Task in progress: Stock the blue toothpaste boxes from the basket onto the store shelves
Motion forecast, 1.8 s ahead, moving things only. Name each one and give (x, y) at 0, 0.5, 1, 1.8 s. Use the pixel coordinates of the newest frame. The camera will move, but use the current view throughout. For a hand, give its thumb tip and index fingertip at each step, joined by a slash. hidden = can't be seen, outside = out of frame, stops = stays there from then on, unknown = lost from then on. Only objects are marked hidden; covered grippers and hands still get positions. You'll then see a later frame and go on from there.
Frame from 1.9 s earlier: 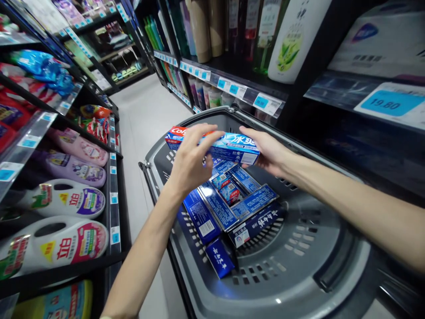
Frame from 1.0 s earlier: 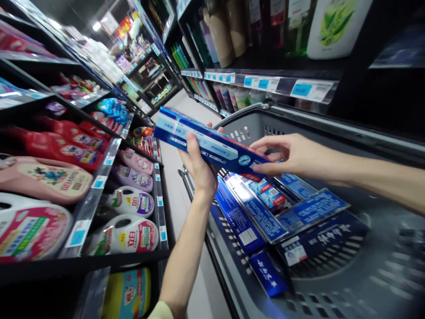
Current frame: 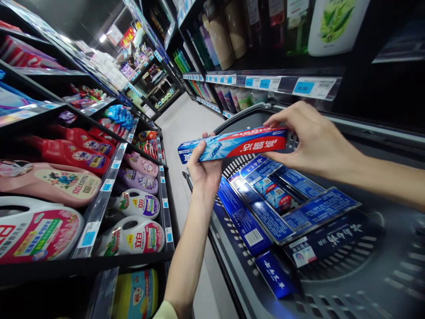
red and blue Colgate toothpaste box: (232, 145) (233, 146) (250, 137) (284, 117)
left hand: (204, 139)/(209, 133) (205, 155)/(201, 124) unknown
right hand: (267, 150)/(266, 125) (260, 162)/(256, 136) (256, 183)/(249, 165) (284, 111)/(265, 124)

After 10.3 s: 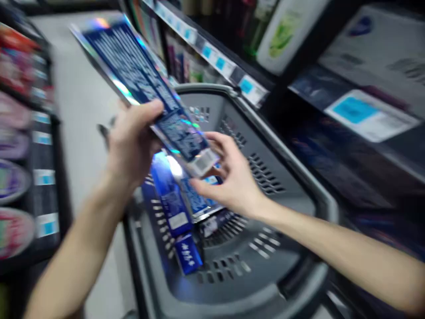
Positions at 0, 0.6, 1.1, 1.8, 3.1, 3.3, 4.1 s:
navy Yunnan Baiyao toothpaste box: (147, 96) (178, 126) (174, 127) (173, 128) (131, 129) (152, 152) (156, 142)
right hand: (169, 188)/(178, 131) (224, 111)/(205, 122) (218, 112)/(204, 127) (216, 112)/(201, 127) (194, 159)/(192, 137) unknown

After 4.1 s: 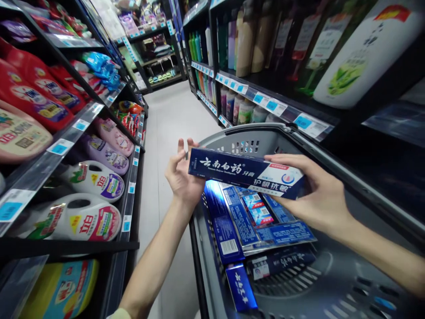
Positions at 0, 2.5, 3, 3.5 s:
navy Yunnan Baiyao toothpaste box: (246, 174) (267, 189) hidden hidden
left hand: (187, 152)/(184, 142) (233, 166)/(223, 168) unknown
right hand: (265, 190)/(270, 161) (290, 184)/(290, 186) unknown

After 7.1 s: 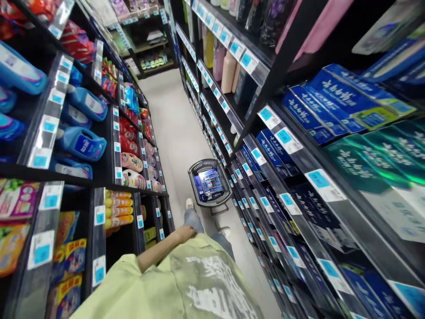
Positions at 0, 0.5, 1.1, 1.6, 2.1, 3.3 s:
shiny royal blue toothpaste box: (199, 188) (199, 188) (199, 188) (199, 188) (199, 188) (206, 181)

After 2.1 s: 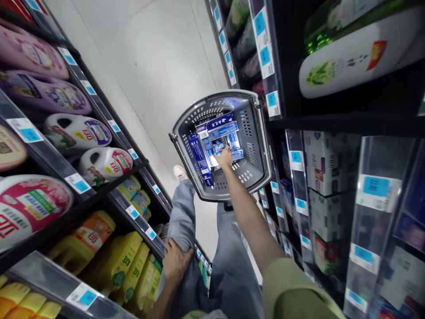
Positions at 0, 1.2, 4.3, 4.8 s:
shiny royal blue toothpaste box: (199, 154) (210, 156) outside hidden
right hand: (215, 155)/(226, 145) (213, 158)/(213, 154) unknown

